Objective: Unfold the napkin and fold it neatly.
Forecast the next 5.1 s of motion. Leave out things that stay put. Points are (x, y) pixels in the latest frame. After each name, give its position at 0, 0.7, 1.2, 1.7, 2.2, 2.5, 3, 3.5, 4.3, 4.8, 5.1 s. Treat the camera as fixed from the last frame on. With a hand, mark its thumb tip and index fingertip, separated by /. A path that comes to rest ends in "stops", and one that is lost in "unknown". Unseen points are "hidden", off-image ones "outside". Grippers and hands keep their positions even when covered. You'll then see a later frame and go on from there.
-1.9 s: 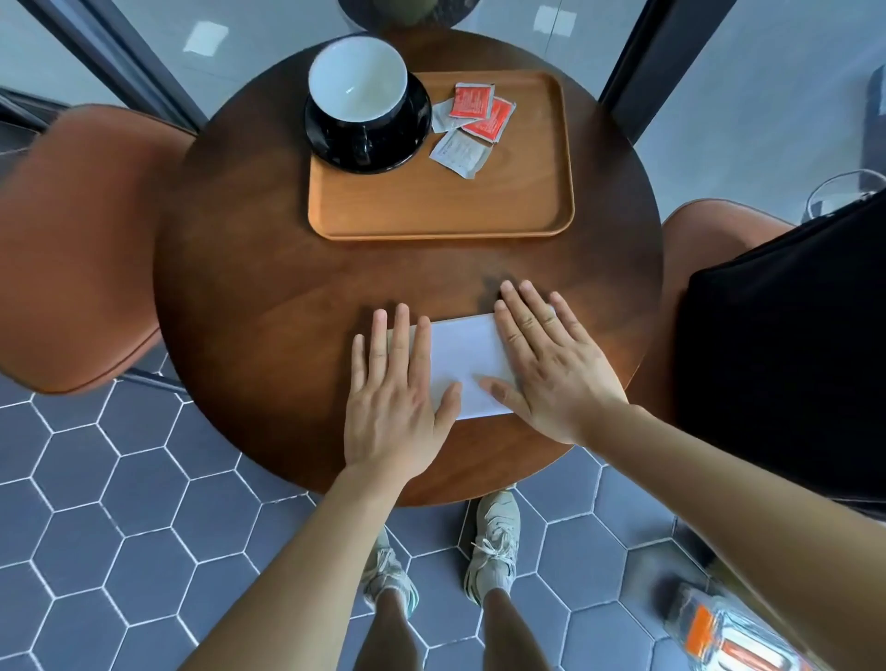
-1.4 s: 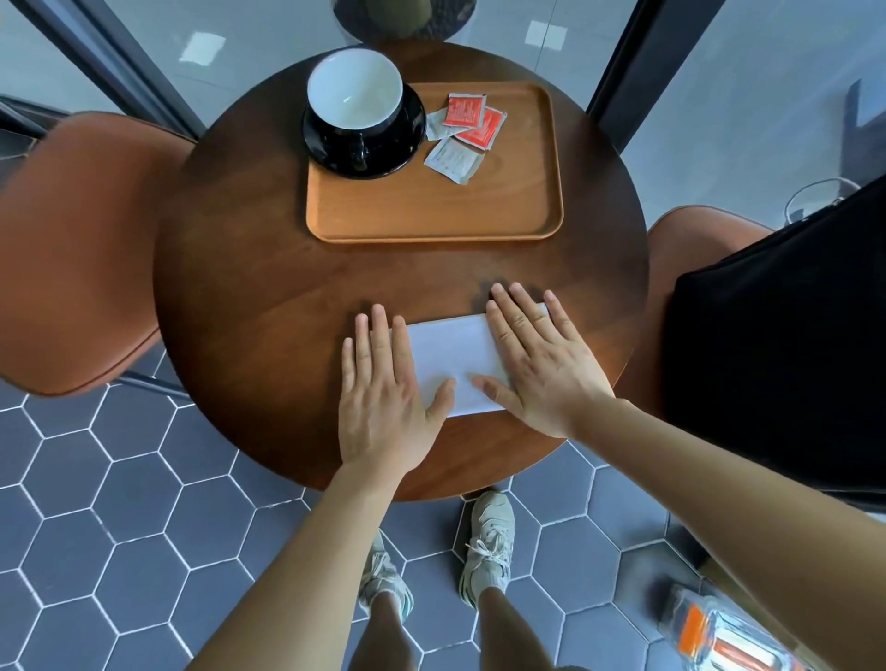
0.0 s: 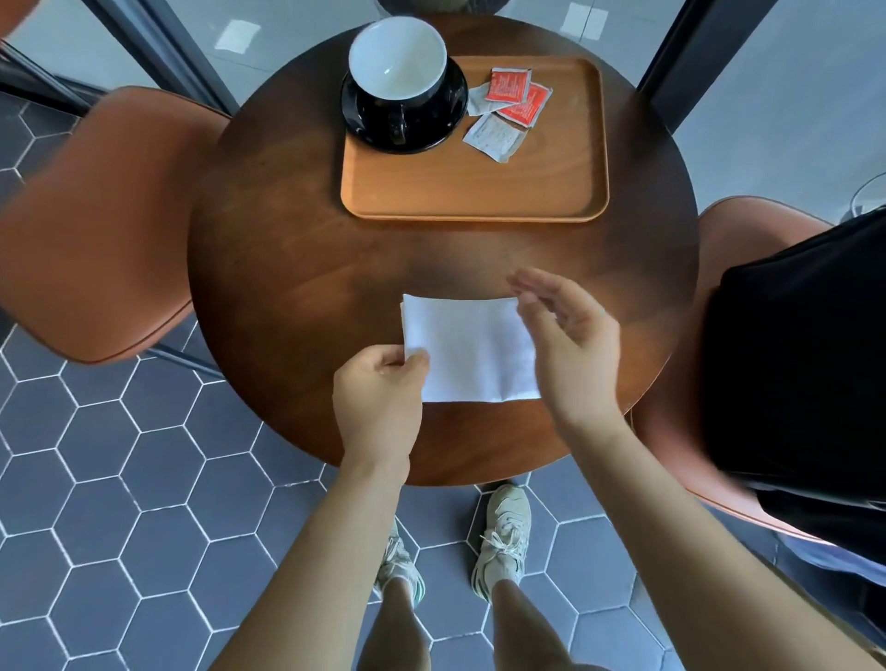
white napkin: (487, 349) (547, 327) (555, 347) (550, 351) (553, 350) (550, 351) (537, 345) (544, 347) (520, 309) (503, 264) (475, 239)
left hand: (421, 352)/(427, 348) (577, 370)/(569, 350) (558, 356)/(530, 303) (566, 363)/(534, 300) (568, 371)/(533, 301) (569, 371)/(532, 302) (508, 376)/(480, 341) (494, 371)/(502, 352) (492, 346)/(460, 284) (475, 289)/(452, 245) (446, 263)/(428, 217)
right hand: (527, 299)/(516, 273) (547, 301)/(584, 321) (579, 309)/(587, 297) (563, 326)/(558, 288) (565, 328)/(562, 283) (565, 327)/(564, 283) (565, 325)/(569, 290) (569, 332)/(574, 300) (560, 317)/(593, 284) (540, 290)/(559, 250) (513, 260)/(527, 222)

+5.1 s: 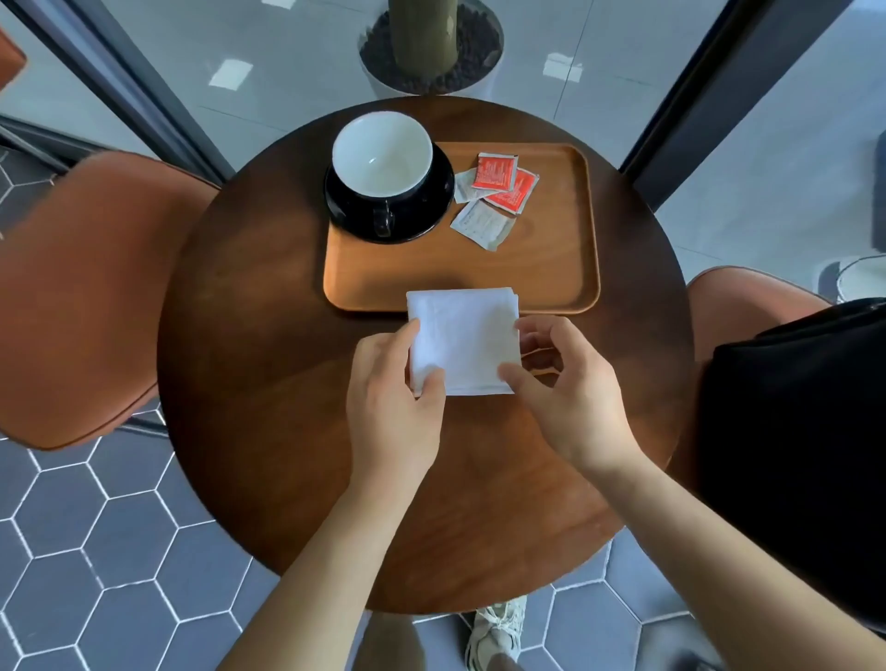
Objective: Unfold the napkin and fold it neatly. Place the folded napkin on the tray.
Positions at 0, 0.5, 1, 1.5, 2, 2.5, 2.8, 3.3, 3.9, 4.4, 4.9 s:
white napkin: (464, 342) (470, 283) (478, 286) (500, 276) (523, 259) (530, 261) (534, 258) (537, 256) (538, 256) stops
red sugar packet: (496, 172) (496, 172) (496, 172) (496, 172) (496, 172) (496, 172) (496, 172) (496, 172) (496, 172) (502, 160) (514, 131)
red sugar packet: (514, 191) (514, 191) (514, 191) (514, 191) (514, 191) (514, 191) (514, 191) (514, 191) (514, 191) (533, 179) (542, 158)
brown and white sugar packet: (483, 224) (483, 224) (474, 215) (517, 188) stops
left hand: (434, 368)/(414, 319) (441, 296)/(437, 259) (472, 328)/(467, 305) (490, 319)/(491, 300) (515, 298)/(510, 287) (509, 302)/(516, 290) (521, 301)/(522, 291) (526, 301)/(523, 293) (525, 295)/(520, 287) (511, 189)/(500, 163) (504, 118)/(504, 123)
right hand: (504, 364)/(518, 325) (508, 295)/(514, 276) (492, 231)/(477, 230) (531, 239)/(525, 226) (557, 282)/(560, 259) (560, 299)/(567, 284) (578, 288)/(580, 288) (571, 282)/(575, 297) (556, 279)/(561, 298) (536, 174)/(524, 160) (573, 137)/(564, 148)

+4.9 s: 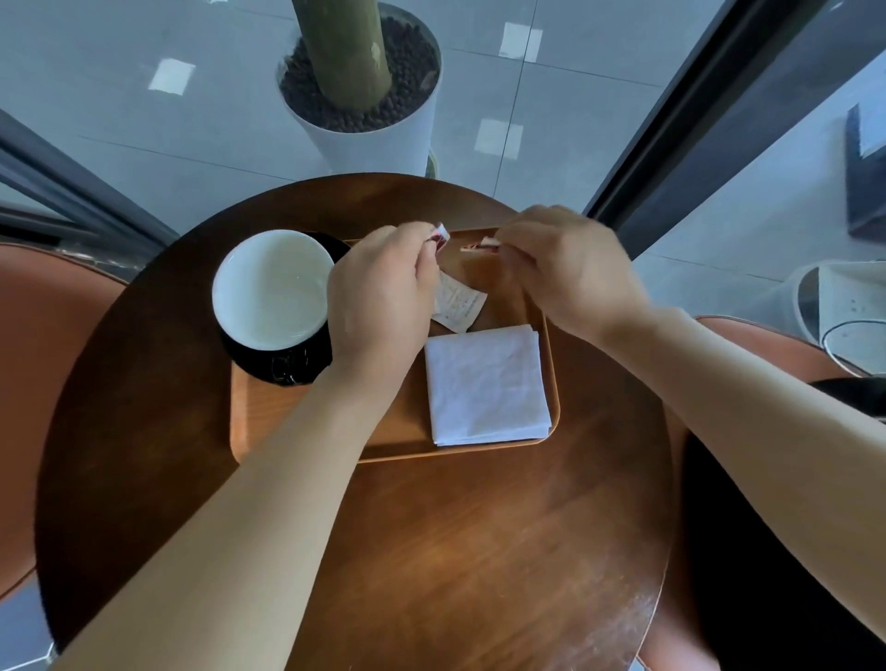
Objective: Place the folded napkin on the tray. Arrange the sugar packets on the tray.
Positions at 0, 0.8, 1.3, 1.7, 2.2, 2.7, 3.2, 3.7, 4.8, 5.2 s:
red sugar packet: (439, 237) (479, 285) (471, 296) (480, 288) hidden hidden hidden hidden (497, 300) hidden
red sugar packet: (482, 246) (515, 272) (487, 285) (484, 269) (490, 266) (487, 268) (484, 274) hidden (449, 284) (449, 284)
brown and white sugar packet: (393, 289) (393, 289) (393, 289) (393, 289) (393, 289) (403, 282) (399, 279) (397, 277) (437, 283) (447, 296)
brown and white sugar packet: (457, 302) (457, 302) (457, 302) (457, 302) (457, 302) (457, 302) (457, 302) (451, 284) (465, 241) (492, 279)
left hand: (421, 234)/(424, 231) (459, 272)/(459, 220) (444, 331)/(451, 313) (450, 335)/(453, 312) (467, 334)/(475, 298) (467, 337)/(468, 293) (412, 320)/(426, 311) (417, 305)/(421, 293) (414, 270)/(407, 245) (446, 356)/(445, 329)
right hand: (510, 240)/(503, 245) (533, 252)/(517, 230) (474, 313)/(472, 286) (488, 287)/(476, 270) (493, 289)/(491, 258) (491, 285)/(475, 255) (479, 284)/(478, 266) (448, 290)/(469, 271) (469, 241)/(489, 237) (496, 272)/(491, 255)

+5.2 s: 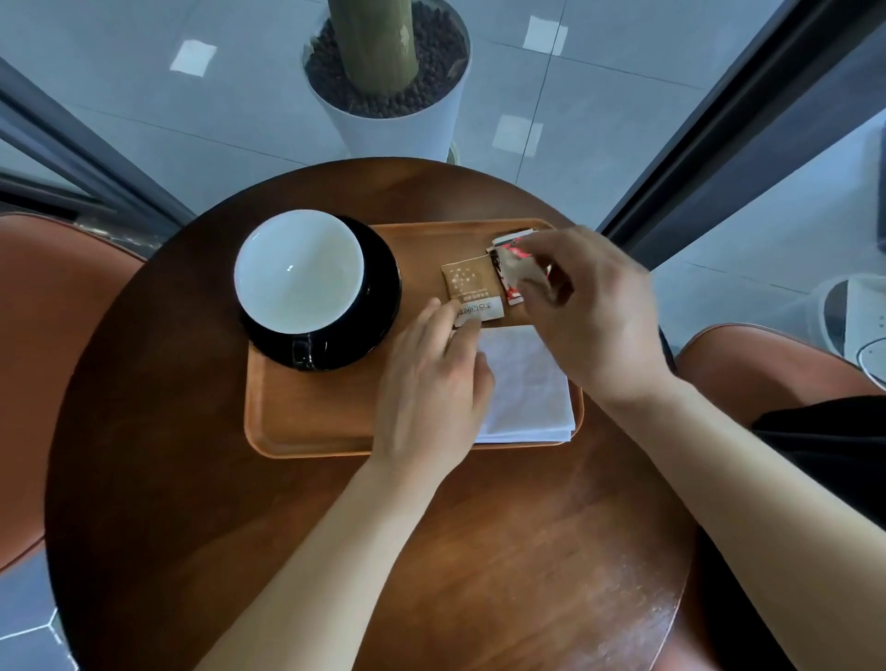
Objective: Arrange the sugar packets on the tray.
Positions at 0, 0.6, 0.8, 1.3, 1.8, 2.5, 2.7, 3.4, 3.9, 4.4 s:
red sugar packet: (515, 259) (515, 259) (515, 259) (515, 259) (515, 259) (515, 259) (515, 259) (515, 259) (515, 259) (499, 268)
brown and white sugar packet: (473, 288) (464, 283) (464, 283) (456, 278) (461, 251) (472, 304) (468, 275) (459, 285) (454, 275) (461, 272)
brown and white sugar packet: (527, 271) (450, 322) (432, 334) (446, 335) (445, 338) (447, 353) (435, 333) (410, 308) (408, 290) hidden
left hand: (470, 350)/(468, 322) (463, 362)/(467, 324) (471, 385)/(469, 372) (483, 395)/(476, 347) (480, 395)/(473, 349) (468, 402)/(457, 362) (472, 397)/(453, 343) (482, 367)/(449, 317) (481, 338)/(461, 295) (480, 313)/(461, 284)
right hand: (529, 265)/(525, 247) (524, 319)/(504, 322) (521, 311)/(501, 311) (461, 271)/(434, 251) (460, 233)/(476, 240) (480, 296)/(490, 290) (467, 274)/(493, 256) (479, 304)/(483, 295) (483, 294)/(471, 280) (526, 294)/(527, 257)

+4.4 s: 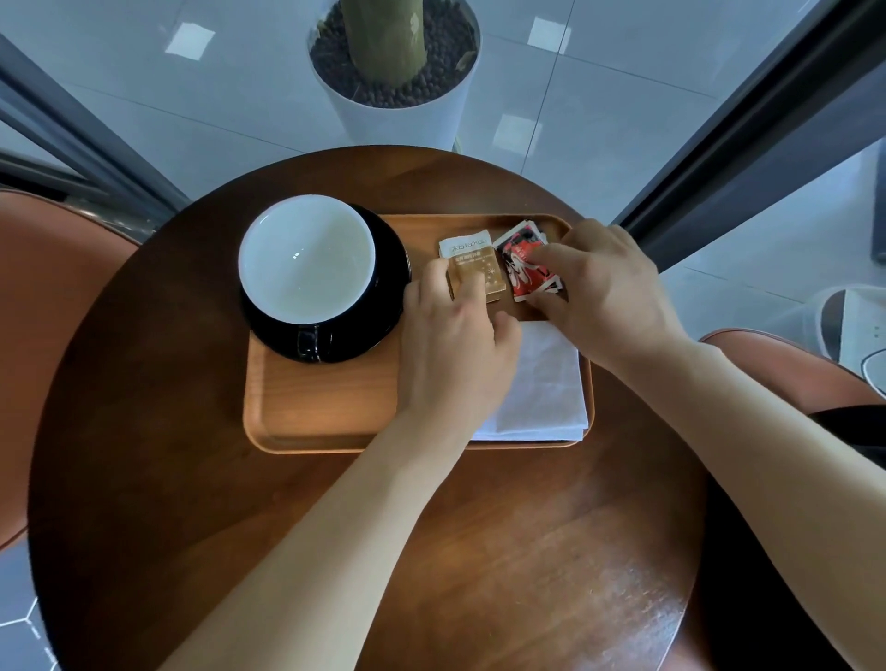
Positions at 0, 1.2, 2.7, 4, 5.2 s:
brown and white sugar packet: (473, 266) (475, 246) (470, 245) (464, 246) (465, 252)
left hand: (492, 309)/(472, 279) (471, 280)/(468, 258) (459, 288)/(462, 272) (486, 301)/(474, 287) (481, 328)/(468, 319)
right hand: (538, 291)/(540, 253) (517, 293)/(538, 254) (506, 276)/(526, 244) (521, 278)/(532, 251) (534, 272)/(533, 246)

